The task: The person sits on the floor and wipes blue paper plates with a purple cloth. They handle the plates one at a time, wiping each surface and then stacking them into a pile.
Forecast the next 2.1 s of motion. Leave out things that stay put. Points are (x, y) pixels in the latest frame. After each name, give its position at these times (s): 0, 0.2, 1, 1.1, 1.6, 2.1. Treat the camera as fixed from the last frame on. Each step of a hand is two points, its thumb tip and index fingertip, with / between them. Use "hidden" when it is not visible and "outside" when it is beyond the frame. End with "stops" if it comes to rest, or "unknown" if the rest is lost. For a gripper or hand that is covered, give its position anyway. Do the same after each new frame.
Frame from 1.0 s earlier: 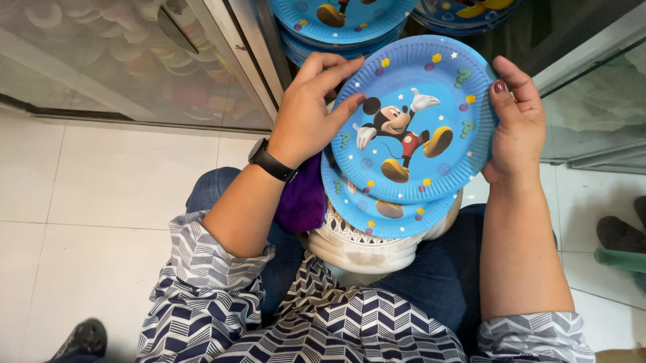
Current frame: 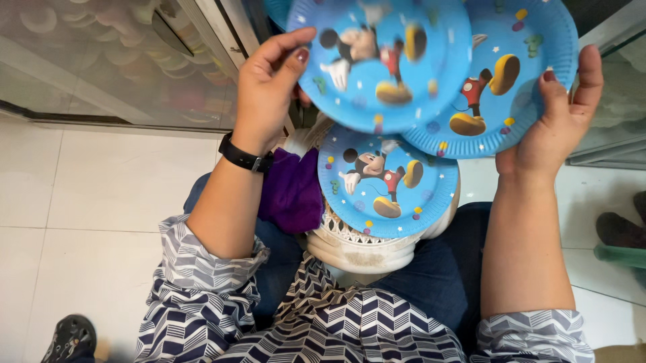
blue Mickey Mouse paper plate: (378, 53) (350, 12) (327, 10) stops
blue Mickey Mouse paper plate: (485, 73) (484, 69) (459, 82) (467, 76) (378, 98) (461, 53)
purple cloth: (293, 190) (293, 190) (300, 189) (299, 187) (363, 77) (294, 112)
left hand: (305, 57)/(312, 39) (313, 63)/(308, 29) (301, 243)/(305, 176) (277, 209)/(301, 185) (355, 112)/(368, 64) (291, 135)/(306, 108)
right hand: (551, 83)/(590, 60) (551, 87)/(594, 59) (543, 80)/(511, 54) (550, 79)/(524, 50) (452, 118)/(423, 94) (538, 92)/(518, 61)

